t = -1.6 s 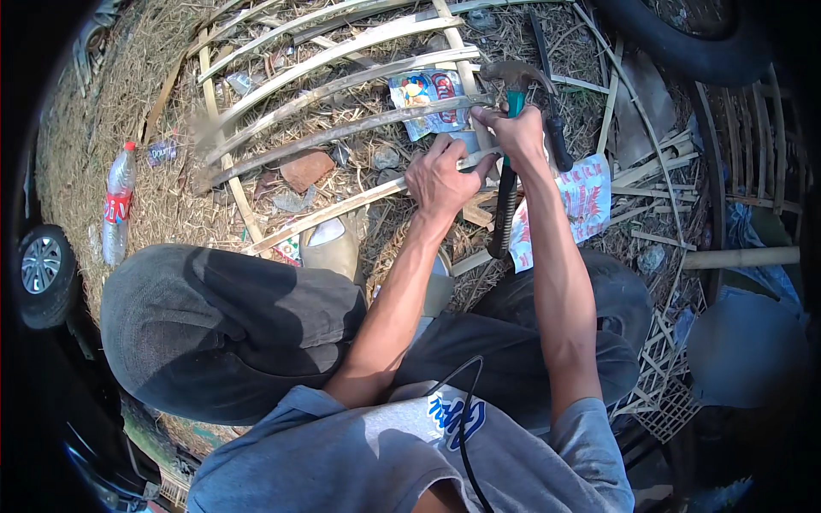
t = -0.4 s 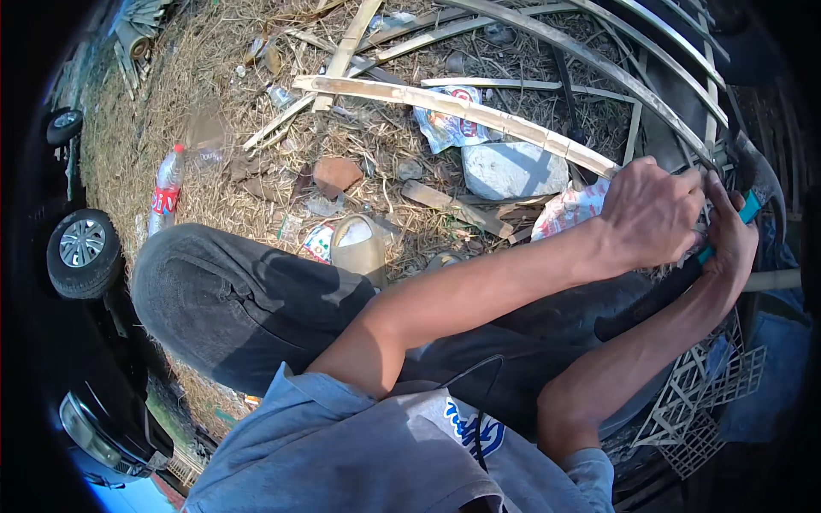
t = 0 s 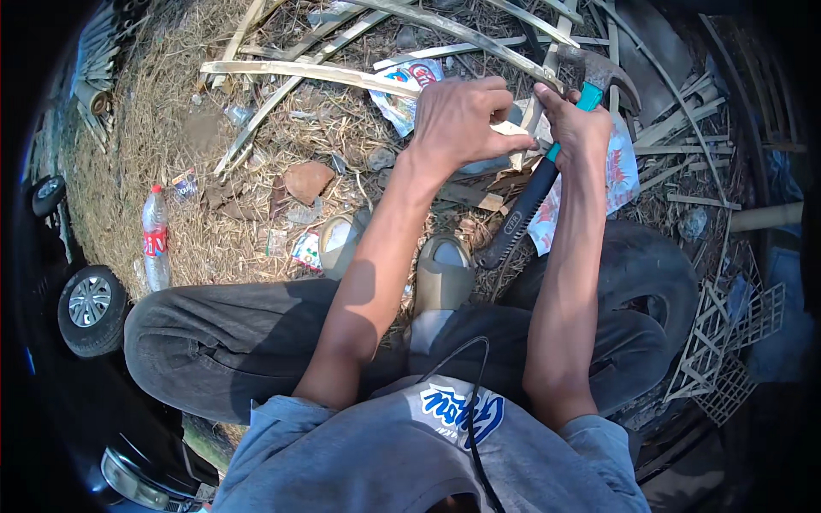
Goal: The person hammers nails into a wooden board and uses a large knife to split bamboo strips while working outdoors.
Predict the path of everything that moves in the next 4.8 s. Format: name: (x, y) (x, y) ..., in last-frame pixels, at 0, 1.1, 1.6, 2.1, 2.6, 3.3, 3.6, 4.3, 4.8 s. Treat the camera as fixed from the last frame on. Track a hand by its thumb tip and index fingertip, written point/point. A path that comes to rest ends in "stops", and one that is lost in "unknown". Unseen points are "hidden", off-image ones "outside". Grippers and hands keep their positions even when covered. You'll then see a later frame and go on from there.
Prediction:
claw hammer with teal and black handle: (559, 147) (529, 161) (533, 182) (548, 182) (535, 197) (534, 197) (525, 192) (524, 193) (532, 191)
bamboo slat lattice frame: (410, 19) (414, 1) (408, 25) (401, 27) stops
left hand: (530, 148)/(490, 121) (426, 172)/(429, 132) (456, 147)/(449, 133) (480, 158)/(484, 148) (489, 165)/(492, 154) (468, 160)/(474, 138) (494, 118)/(511, 92) (506, 113)/(506, 84) (493, 165)/(497, 156)
right hand: (537, 86)/(561, 96) (499, 146)/(518, 162) (507, 155)/(521, 174) (540, 152)/(545, 169) (539, 171)/(525, 189) (512, 161)/(518, 175) (511, 159)/(514, 173) (517, 166)/(516, 184) (523, 160)/(526, 176)

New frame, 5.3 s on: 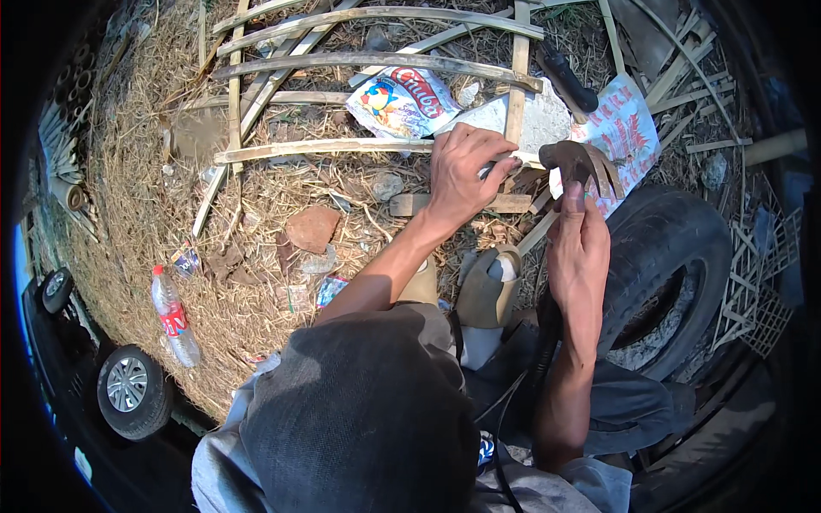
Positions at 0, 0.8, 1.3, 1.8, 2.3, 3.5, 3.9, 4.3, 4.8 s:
claw hammer with teal and black handle: (572, 205) (559, 181) (554, 176) (550, 177) (553, 176) (568, 185) (569, 180) (601, 220) (596, 196)
bamboo slat lattice frame: (378, 38) (367, 15) (361, 14) (363, 20) (353, 27) (366, 38) (367, 41) (352, 59) (356, 129)
left hand: (511, 164)/(512, 154) (421, 146)/(406, 63) (366, 155)/(342, 51) (484, 169)/(483, 144) (501, 163)/(501, 146) (480, 203)/(473, 194) (508, 178)/(504, 149) (504, 176)/(501, 148) (517, 170)/(513, 145)
right hand: (569, 183)/(551, 203) (523, 159)/(548, 167) (524, 152)/(547, 161) (520, 153)/(543, 163) (523, 153)/(543, 159) (538, 155)/(549, 168) (538, 150)/(551, 164) (601, 159)/(588, 189) (607, 147)/(585, 173)

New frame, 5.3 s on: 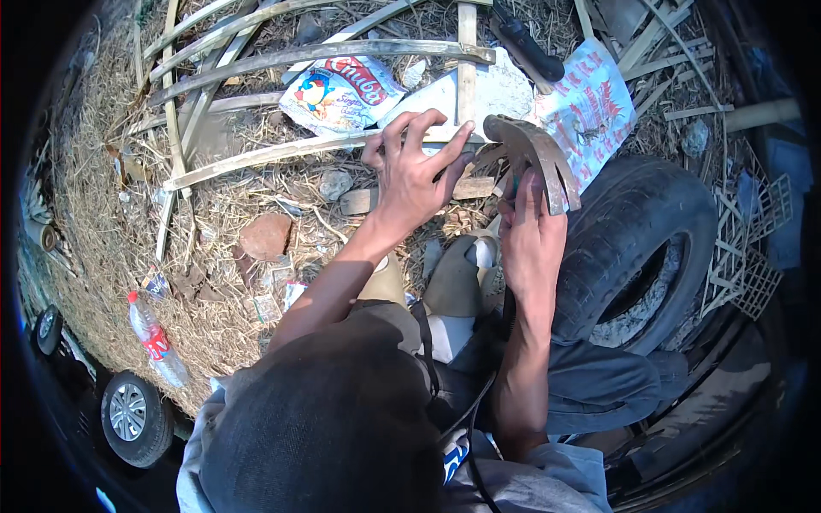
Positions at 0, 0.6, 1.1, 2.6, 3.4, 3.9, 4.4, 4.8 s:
claw hammer with teal and black handle: (526, 199) (531, 222) (533, 211) (490, 219) (554, 214) (540, 233) (522, 215) (515, 203)
bamboo slat lattice frame: (321, 45) (307, 11) (315, 11) (303, 21) (308, 27) (305, 27) (310, 28) (311, 36)
left hand: (466, 164)/(470, 134) (476, 165)/(481, 141) (469, 154)/(474, 135) (463, 138)/(436, 82) (476, 142)/(445, 82) stops
right hand: (525, 175)/(506, 182) (519, 219)/(511, 209) (517, 208)/(509, 197) (483, 211)/(496, 206) (541, 193)/(523, 176) (514, 239)/(508, 233) (496, 210)/(505, 203) (507, 202)/(501, 194)

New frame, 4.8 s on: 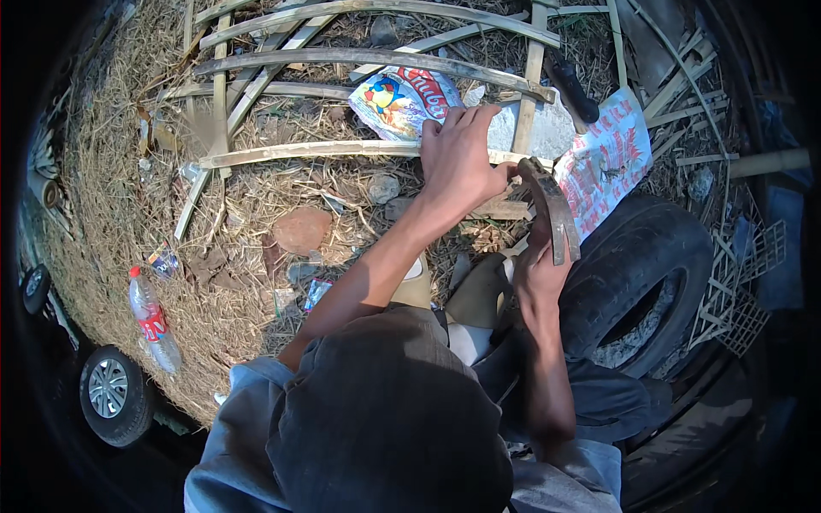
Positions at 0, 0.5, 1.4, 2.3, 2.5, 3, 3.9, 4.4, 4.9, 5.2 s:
claw hammer with teal and black handle: (548, 228) (546, 237) (582, 238) (616, 285) (653, 266) (561, 230) (547, 184) (546, 183) (557, 182) (566, 187)
bamboo slat lattice frame: (378, 38) (371, 25) (392, 18) (390, 29) (396, 6) (413, 0) (389, 32) (391, 22) (377, 36) (386, 45)
left hand: (513, 168)/(495, 110) (517, 167)/(499, 111) (503, 159)/(509, 137) (518, 165)/(523, 144) (521, 164)/(538, 145) (515, 181)/(543, 142) (504, 177)/(534, 144) (498, 159)/(495, 136) (520, 156)/(487, 102) (525, 159)/(489, 104)
right hand: (541, 226)/(536, 219) (539, 238)/(533, 231) (574, 239)/(569, 229) (628, 248)/(604, 259) (668, 184)/(641, 224) (542, 201)/(555, 188) (521, 160)/(533, 154) (527, 153)/(534, 159) (552, 153)/(544, 163) (567, 165)/(547, 169)

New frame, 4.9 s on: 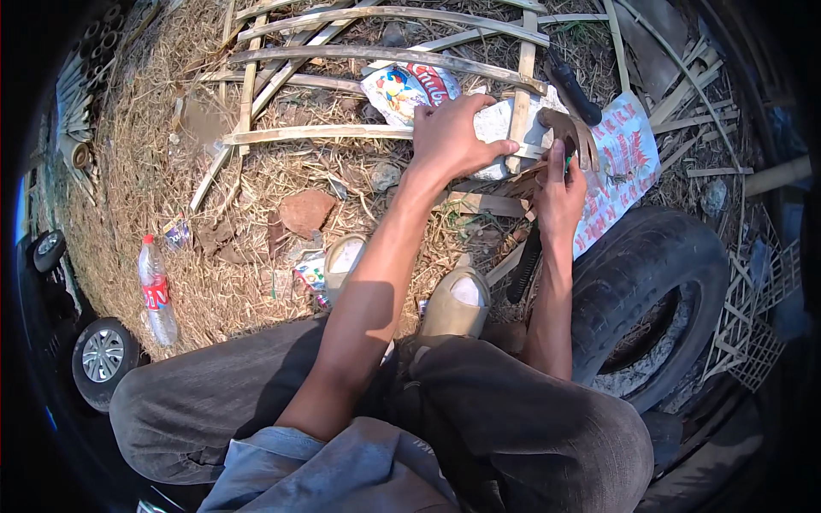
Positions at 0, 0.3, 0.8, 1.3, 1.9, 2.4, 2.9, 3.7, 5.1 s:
claw hammer with teal and black handle: (558, 177) (567, 182) (567, 203) (567, 203) (561, 205) (559, 200) (551, 199) (568, 209) (562, 198)
bamboo slat lattice frame: (387, 38) (395, 47) (386, 50) (382, 50) (390, 53) (384, 59) (380, 21) (372, 16) (380, 32)
left hand: (520, 149)/(489, 101) (524, 152)/(492, 104) (524, 152)/(486, 103) (515, 148)/(476, 103) (501, 150)/(438, 125) (505, 149)/(442, 126) (505, 158)/(433, 143) (502, 151)/(435, 132) (513, 152)/(456, 138)
right hand: (551, 145)/(545, 159) (566, 157)/(549, 166) (560, 188)/(555, 171) (569, 184)/(553, 189) (560, 186)/(543, 192) (557, 186)/(554, 168) (550, 199)/(548, 178) (559, 186)/(552, 178) (557, 185)/(555, 170)

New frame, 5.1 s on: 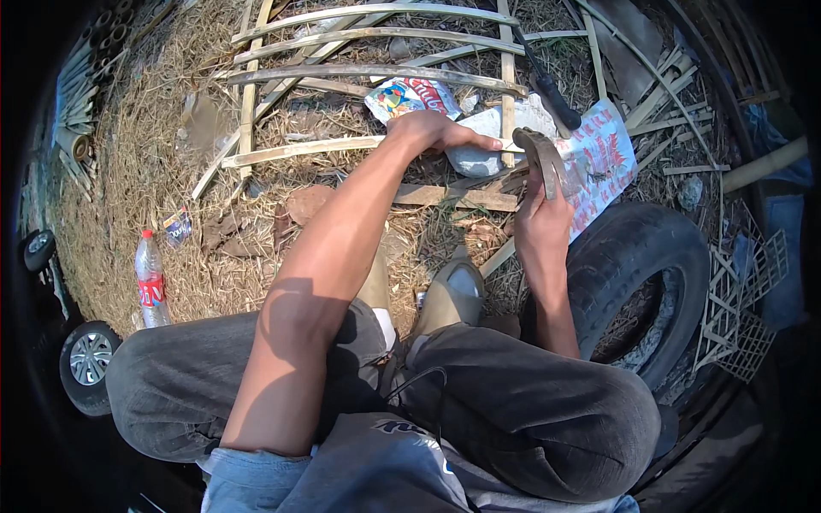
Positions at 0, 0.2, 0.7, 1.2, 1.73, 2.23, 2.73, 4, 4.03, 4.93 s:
claw hammer with teal and black handle: (541, 186) (566, 177) (573, 176) (563, 171) (597, 168) (553, 167) (544, 167) (600, 166) (592, 165) (566, 172)
bamboo slat lattice frame: (378, 45) (364, 51) (372, 63) (380, 68) (374, 69) (367, 68) (372, 74) (373, 74) (360, 86) (369, 66)
right hand: (537, 174)/(534, 163) (561, 165)/(546, 160) (569, 158)/(558, 155) (575, 146)/(547, 176) (589, 151)/(567, 150) (552, 148)/(545, 138) (538, 152)/(539, 141) (566, 158)/(544, 159) (580, 164)/(546, 163) (571, 160)/(542, 185)

